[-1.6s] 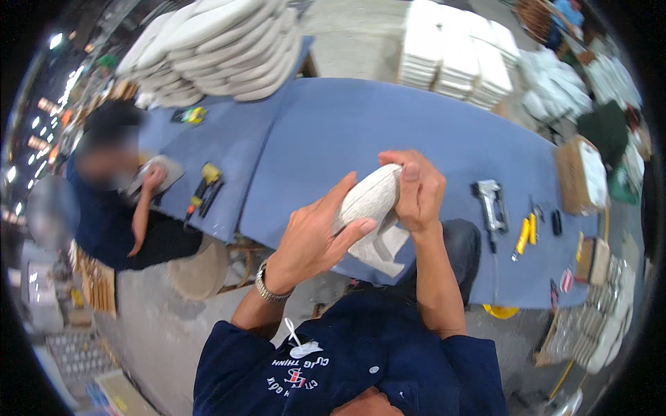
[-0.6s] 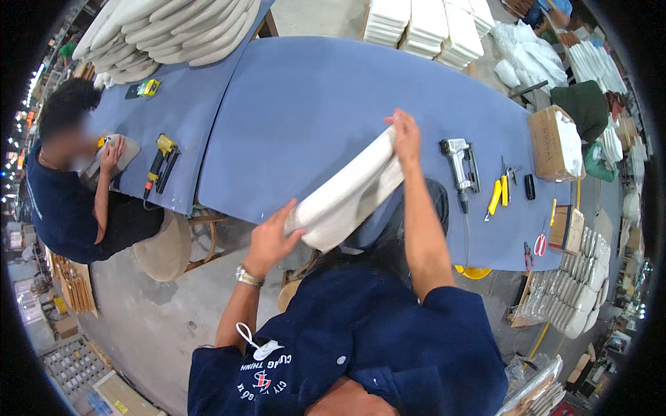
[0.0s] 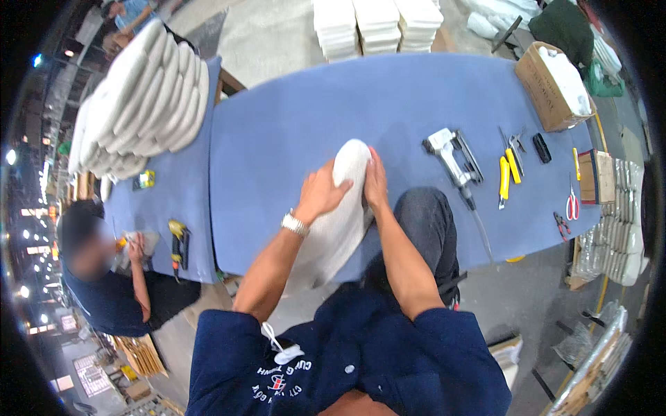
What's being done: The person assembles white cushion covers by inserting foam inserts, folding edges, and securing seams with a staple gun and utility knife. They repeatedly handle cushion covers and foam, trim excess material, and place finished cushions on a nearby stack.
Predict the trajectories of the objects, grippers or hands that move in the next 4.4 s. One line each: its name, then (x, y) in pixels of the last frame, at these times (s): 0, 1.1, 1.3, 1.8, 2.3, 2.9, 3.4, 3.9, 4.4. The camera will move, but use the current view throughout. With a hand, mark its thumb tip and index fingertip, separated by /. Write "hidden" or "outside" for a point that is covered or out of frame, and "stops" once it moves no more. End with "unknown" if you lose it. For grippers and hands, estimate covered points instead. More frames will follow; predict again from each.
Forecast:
cream fabric-covered cushion: (335, 220) (261, 266) (280, 279) (315, 256) (354, 247) (353, 247) (359, 251) (376, 236) (364, 216)
left hand: (351, 184)/(334, 162) (250, 300)/(221, 270) (251, 323)/(230, 293) (275, 299)/(265, 274) (294, 299)/(291, 272) (298, 319)/(300, 276) (402, 206)/(407, 201) (392, 205)/(398, 192) (370, 188)/(369, 149)
right hand: (372, 157)/(368, 148) (291, 222)/(285, 211) (338, 206)/(325, 193) (373, 208)/(357, 196) (422, 224)/(420, 217) (420, 224)/(433, 214) (412, 214)/(421, 204) (415, 211)/(419, 204) (499, 194)/(506, 191)

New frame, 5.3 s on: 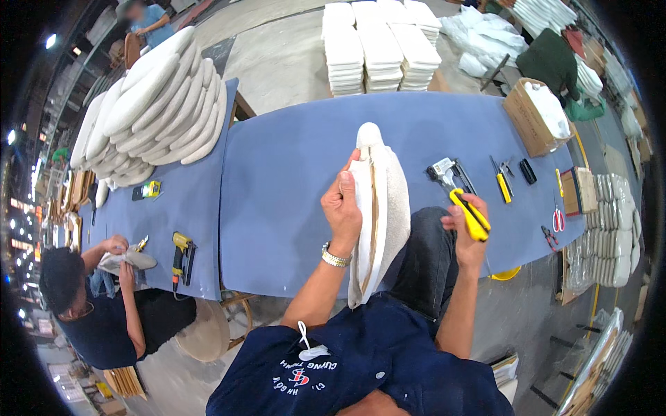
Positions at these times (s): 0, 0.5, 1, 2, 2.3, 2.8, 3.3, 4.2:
cream fabric-covered cushion: (375, 213) (405, 201) (417, 205) (412, 199) (411, 205) (421, 201) (417, 211) (415, 208)
yellow utility knife: (469, 214) (464, 193) (455, 175) (415, 146) (423, 163) (417, 156) (423, 176) (412, 158)
left hand: (348, 173)/(360, 163) (403, 137)/(413, 144) (413, 146)/(422, 148) (411, 135)/(416, 141) (424, 157)/(421, 156) (412, 148)/(425, 157) (423, 170)/(425, 168) (409, 146)/(415, 157)
right hand: (455, 208)/(465, 194) (449, 205)/(467, 173) (452, 174)/(458, 164) (424, 157)/(430, 147) (426, 161)/(430, 149) (430, 152)/(434, 146) (435, 158)/(437, 150) (437, 157)/(438, 155)

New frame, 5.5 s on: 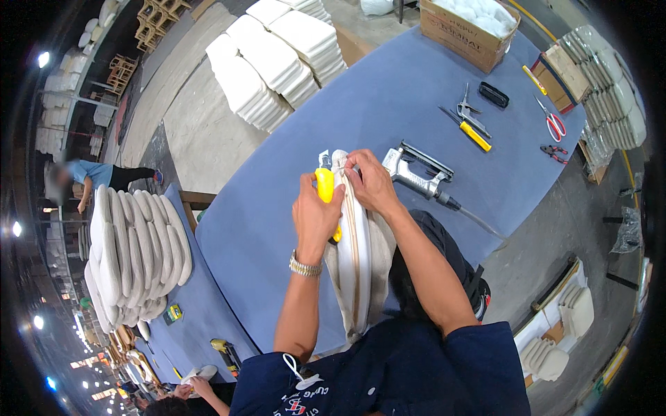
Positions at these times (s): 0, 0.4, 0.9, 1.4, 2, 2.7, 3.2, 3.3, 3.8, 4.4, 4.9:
cream fabric-covered cushion: (356, 250) (352, 249) (353, 250) (353, 249) (373, 248) (379, 246) (382, 254) (384, 247) (377, 248) stops
yellow utility knife: (327, 192) (327, 195) (330, 190) (333, 190) (358, 182) (356, 203) (403, 178) (421, 175) (384, 186) (373, 184) (373, 179)
left hand: (341, 188)/(319, 177) (333, 187)/(317, 173) (339, 188)/(325, 178) (338, 184)/(326, 183) (363, 185)/(351, 180) (357, 184)/(346, 168) (401, 178)/(387, 146) (382, 168)/(366, 142) (354, 168)/(353, 170) (350, 167)/(347, 167) (356, 166)/(350, 163)
right hand: (348, 171)/(350, 167) (343, 172)/(345, 166) (344, 170)/(346, 164) (345, 168)/(347, 163) (368, 160)/(369, 156) (383, 157)/(386, 156) (404, 173)/(400, 160) (413, 173)/(407, 167) (378, 188)/(387, 181) (371, 190)/(381, 183) (371, 186)/(381, 182)

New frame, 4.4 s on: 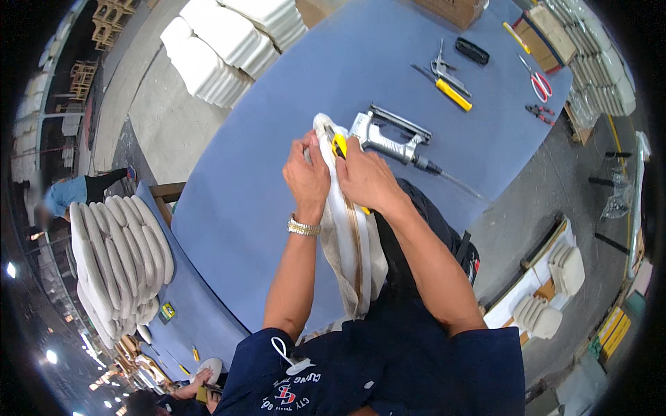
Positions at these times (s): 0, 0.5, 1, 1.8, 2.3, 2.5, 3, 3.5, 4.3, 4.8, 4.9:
cream fabric-covered cushion: (350, 227) (353, 226) (352, 233) (345, 235) (334, 228) (321, 220) (300, 213) (290, 238) (273, 243) (308, 217) (317, 205)
yellow utility knife: (342, 156) (343, 151) (342, 155) (334, 159) (495, 235) (486, 281) (468, 279) (486, 267) (483, 284) (509, 224) (512, 192)
left hand: (315, 139)/(312, 140) (322, 138)/(316, 135) (317, 133)/(312, 131) (308, 133)/(304, 133) (319, 162)/(275, 131) (302, 155)/(269, 128) (269, 162)/(242, 143) (280, 176)/(236, 173) (270, 182)/(224, 183) (295, 180)/(258, 170) (308, 175)/(268, 165)
right hand: (341, 163)/(352, 154) (341, 159)/(352, 152) (339, 157)/(347, 149) (331, 165)/(343, 152) (491, 224)/(490, 223) (487, 274)/(486, 274) (466, 279)/(464, 280) (494, 257)/(493, 258) (492, 268)/(491, 271) (515, 217)/(508, 220) (511, 188)/(506, 189)

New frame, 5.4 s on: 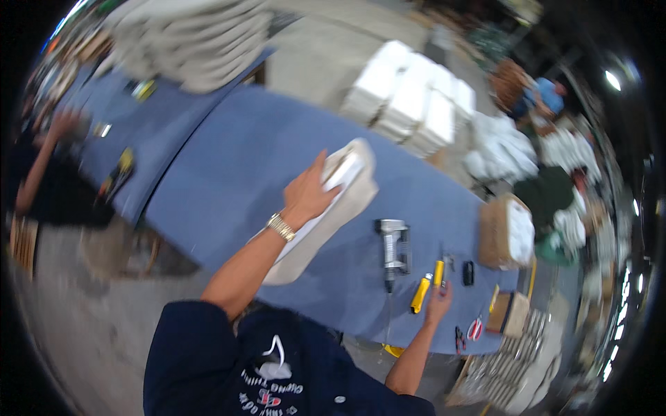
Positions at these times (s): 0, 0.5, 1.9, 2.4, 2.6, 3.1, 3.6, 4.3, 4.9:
cream fabric-covered cushion: (328, 208) (262, 238) (271, 202) (294, 217) (294, 218) (295, 208) (305, 218) (305, 223) (299, 228)
silver pneumatic staple gun: (392, 248) (392, 248) (392, 248) (392, 248) (392, 248) (392, 248) (392, 248) (373, 265) (310, 288)
left hand: (340, 188)/(322, 151) (245, 228)/(228, 222) (259, 248)/(246, 236) (270, 273)/(255, 259) (266, 274)/(254, 261) (254, 267)/(243, 252) (255, 268)/(250, 253) (279, 273)/(260, 249) (279, 280)/(260, 248)
right hand: (435, 285)/(443, 282) (324, 209)/(321, 192) (252, 236)/(258, 237) (264, 258)/(272, 261) (262, 258)/(271, 262) (256, 257)/(266, 260) (293, 263)/(293, 256) (356, 277)/(361, 268) (298, 305)/(300, 288)

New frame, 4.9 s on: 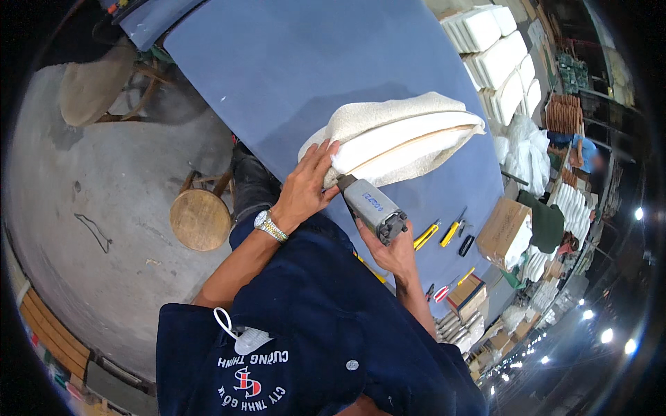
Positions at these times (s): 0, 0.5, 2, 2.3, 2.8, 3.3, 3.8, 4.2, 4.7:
cream fabric-covered cushion: (395, 140) (401, 140) (398, 131) (399, 133) (381, 145) (416, 112) (381, 136) (383, 131) (370, 135)
yellow utility knife: (426, 235) (426, 235) (426, 235) (426, 235) (426, 235) (426, 235) (426, 235) (416, 230) (448, 108)
silver pneumatic staple gun: (373, 209) (366, 214) (343, 211) (388, 216) (401, 227) stops
left hand: (335, 184)/(337, 141) (328, 193)/(341, 140) (313, 176)/(333, 132) (328, 167)/(337, 128) (308, 100)/(369, 87) (429, 28)/(438, 12) (430, 76)/(442, 50) (423, 68)/(427, 64) (419, 65)/(416, 62)
right hand: (358, 227)/(365, 207) (357, 232)/(360, 203) (337, 224)/(347, 197) (377, 225)/(393, 213) (355, 208)/(410, 156) (388, 150)/(415, 132) (410, 161)/(409, 155) (407, 232)/(415, 236) (440, 89)/(433, 92)

